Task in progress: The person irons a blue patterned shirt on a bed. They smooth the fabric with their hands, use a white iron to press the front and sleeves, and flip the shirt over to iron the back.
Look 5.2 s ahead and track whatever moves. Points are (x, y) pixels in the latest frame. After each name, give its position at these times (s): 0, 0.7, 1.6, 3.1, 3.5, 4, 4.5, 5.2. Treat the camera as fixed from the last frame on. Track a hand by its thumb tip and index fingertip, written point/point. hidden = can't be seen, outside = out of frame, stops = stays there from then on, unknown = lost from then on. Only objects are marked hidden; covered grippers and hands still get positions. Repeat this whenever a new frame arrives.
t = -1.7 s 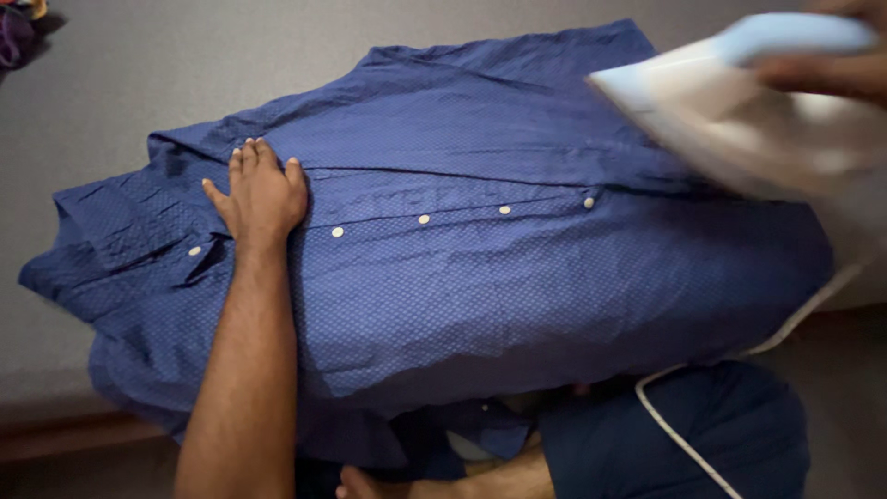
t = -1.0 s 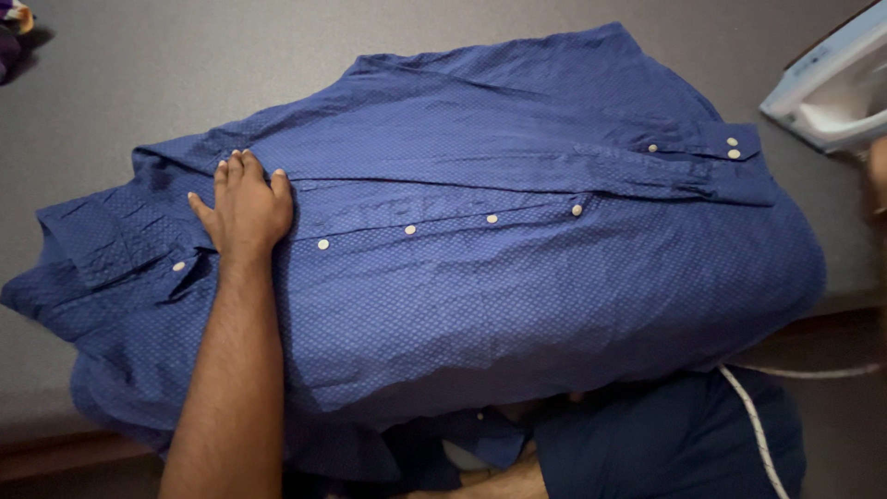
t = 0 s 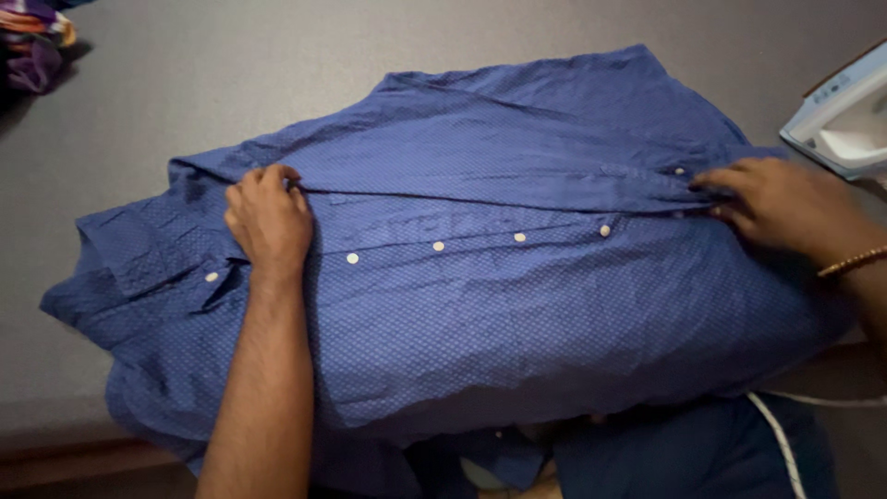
blue patterned shirt: (457, 256) (433, 253) (468, 246) (469, 250) (538, 251) (525, 245) (305, 218) (490, 201)
left hand: (294, 188)/(289, 174) (209, 97)/(134, 72) (304, 62)/(286, 50) (225, 202)/(200, 178) (433, 189)/(419, 154) (302, 384)/(231, 324) (177, 284)/(225, 268) (703, 292)/(677, 236)
right hand: (709, 215)/(694, 181) outside/(548, 2) (562, 155)/(563, 133) (561, 162)/(561, 141) (483, 131)/(471, 108) (444, 151)/(424, 138) (235, 79)/(201, 13) (675, 37)/outside

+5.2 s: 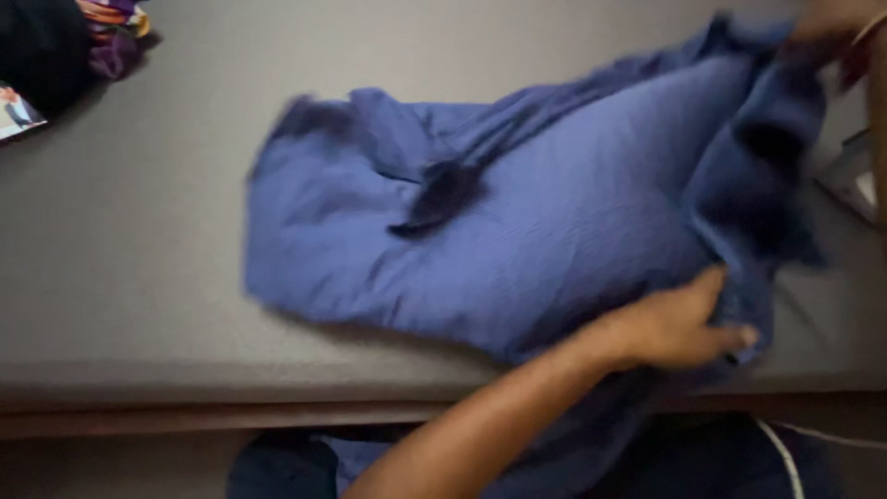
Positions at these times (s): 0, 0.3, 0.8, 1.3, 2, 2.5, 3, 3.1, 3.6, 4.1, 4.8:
blue patterned shirt: (541, 222) (563, 234) (559, 238) (556, 242) (556, 249) (550, 230) (544, 212) (538, 212) (542, 215) (552, 229) (552, 232)
left hand: (767, 325)/(738, 266) (583, 237)/(589, 219) (357, 221)/(311, 182) (350, 221)/(309, 194) (337, 222)/(305, 198) (332, 223)/(296, 197) (300, 242)/(252, 219) (288, 251)/(245, 237) (266, 337)/(233, 348) (287, 267)/(269, 269) (306, 191)/(291, 195)
right hand: (733, 67)/(743, 12) (639, 138)/(626, 110) (460, 221)/(430, 202) (543, 60)/(539, 23) (512, 110)/(511, 103) (504, 156)/(494, 127) (668, 299)/(671, 240) (714, 290)/(738, 240) (820, 297)/(828, 274) (748, 253)/(745, 207) (621, 286)/(619, 236)

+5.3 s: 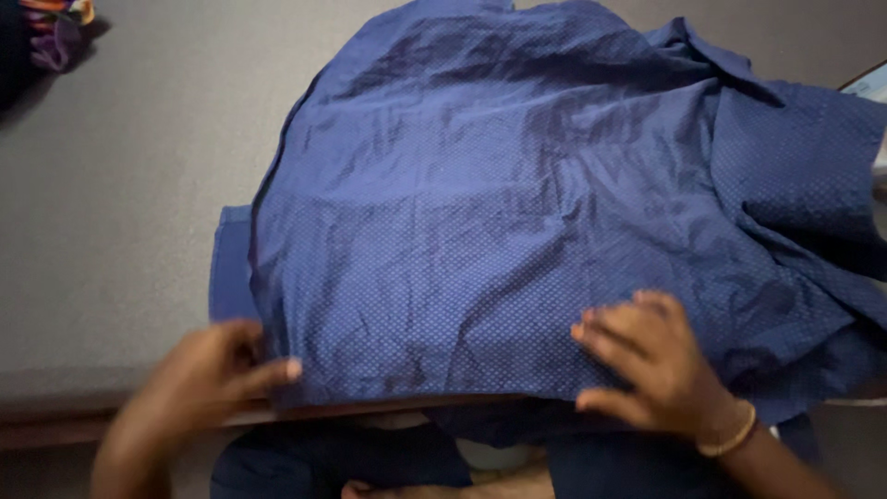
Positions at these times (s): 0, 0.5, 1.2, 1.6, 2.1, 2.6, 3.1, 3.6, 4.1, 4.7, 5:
blue patterned shirt: (527, 222) (508, 201) (560, 202) (553, 226) (538, 231) (547, 248) (547, 244) (542, 244) (541, 254) (523, 261) (499, 282)
left hand: (298, 361)/(263, 346) (174, 290)/(208, 274) (362, 357)/(355, 329) (280, 393)/(297, 348) (291, 412)/(292, 388) (288, 467)/(294, 456) (294, 244)/(262, 224) (328, 173)/(307, 178) (292, 207)/(266, 180) (260, 306)/(280, 280) (241, 335)/(240, 301)
right hand: (581, 399)/(579, 335) (718, 242)/(731, 225) (490, 375)/(485, 337) (516, 339)/(524, 307) (693, 360)/(688, 340) (775, 480)/(791, 479) (747, 222)/(769, 187) (711, 140)/(725, 116) (785, 241)/(796, 241) (630, 103)/(648, 91) (636, 259)/(608, 261)

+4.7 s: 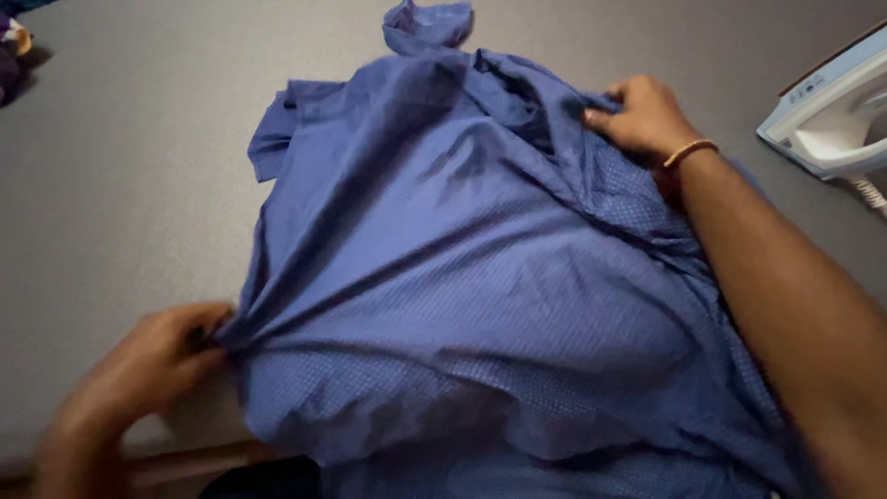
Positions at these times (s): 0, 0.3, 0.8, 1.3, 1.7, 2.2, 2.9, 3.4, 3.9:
blue patterned shirt: (499, 277) (475, 303) (482, 307) (519, 264) (500, 238) (497, 241) (474, 243) (452, 219) (436, 212)
left hand: (225, 354)/(246, 323) (205, 387)/(203, 350) (403, 256)/(448, 207) (322, 87)/(323, 75) (360, 104)/(322, 26) (327, 166)/(265, 141) (227, 134)/(214, 123) (199, 103)/(189, 96) (199, 115)/(188, 106)
right hand: (586, 114)/(603, 100) (603, 274)/(575, 279) (597, 287)/(573, 266) (677, 23)/(692, 18) (620, 16)/(615, 16) (603, 115)/(646, 51) (621, 58)/(621, 43) (597, 26)/(596, 11) (586, 19)/(586, 17)

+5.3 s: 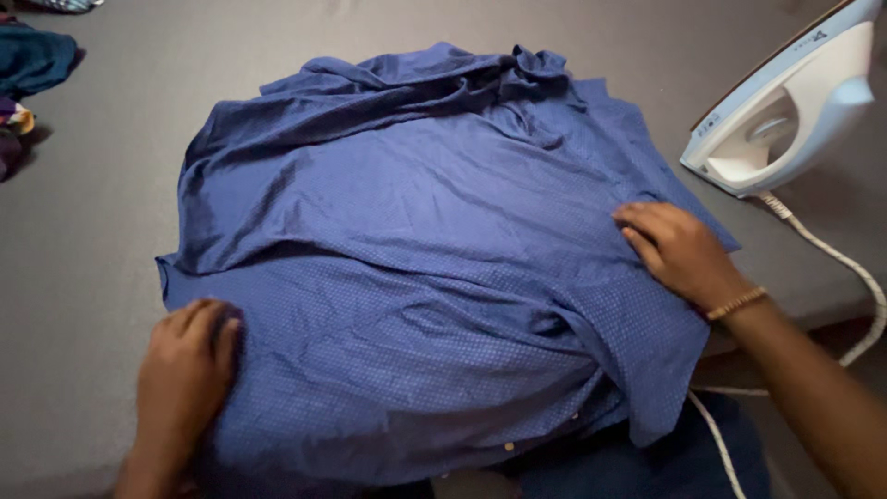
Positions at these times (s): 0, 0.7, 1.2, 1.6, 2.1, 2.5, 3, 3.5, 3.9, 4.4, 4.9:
blue patterned shirt: (437, 263) (448, 271) (452, 265) (458, 268) (450, 265) (441, 265) (443, 249) (441, 244) (448, 242) (441, 260) (439, 264)
left hand: (239, 325)/(224, 305) (228, 450)/(225, 440) (217, 272)/(170, 254) (205, 259)/(193, 259) (234, 226)/(193, 229) (221, 210)/(193, 226) (188, 210)/(182, 205) (198, 184)/(200, 185) (208, 185)/(188, 161) (278, 247)/(258, 225) (160, 261)/(147, 247)
right hand: (624, 235)/(619, 216) (712, 370)/(701, 356) (635, 190)/(628, 167) (659, 161)/(658, 161) (620, 145)/(638, 124) (614, 142)/(631, 137) (633, 113)/(638, 108) (627, 102)/(636, 100) (618, 111)/(626, 91) (546, 182)/(543, 155) (559, 190)/(572, 161)

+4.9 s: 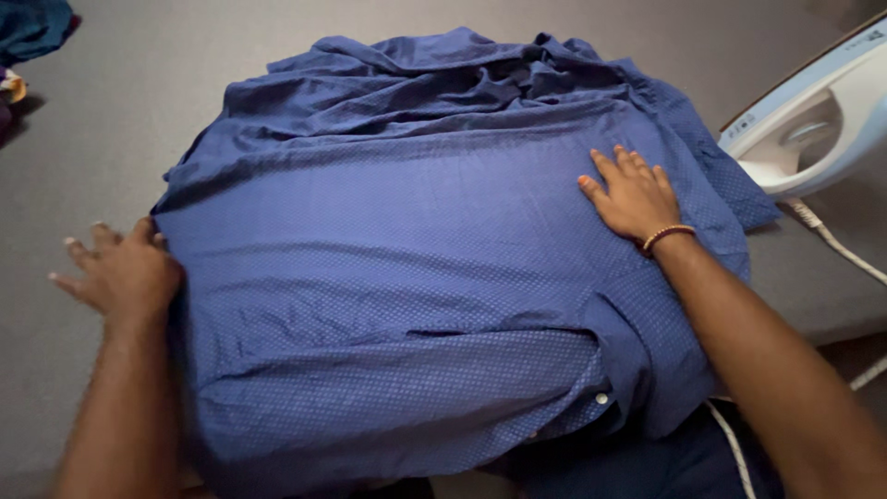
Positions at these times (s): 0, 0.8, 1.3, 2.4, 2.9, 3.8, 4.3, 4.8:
blue patterned shirt: (450, 252) (452, 256) (453, 258) (449, 257) (449, 257) (449, 257) (472, 254) (463, 257)
left hand: (159, 238)/(146, 222) (383, 393)/(380, 356) (344, 384)/(334, 372) (229, 306)/(187, 283) (431, 236)/(422, 201) (254, 225)/(223, 199) (344, 258)/(326, 215) (325, 251)/(298, 214)
right hand: (583, 181)/(597, 150) (580, 315)/(567, 272) (609, 342)/(606, 333) (664, 239)/(693, 201) (449, 251)/(438, 209) (500, 257)/(496, 223) (386, 428)/(393, 423) (472, 416)/(460, 378)

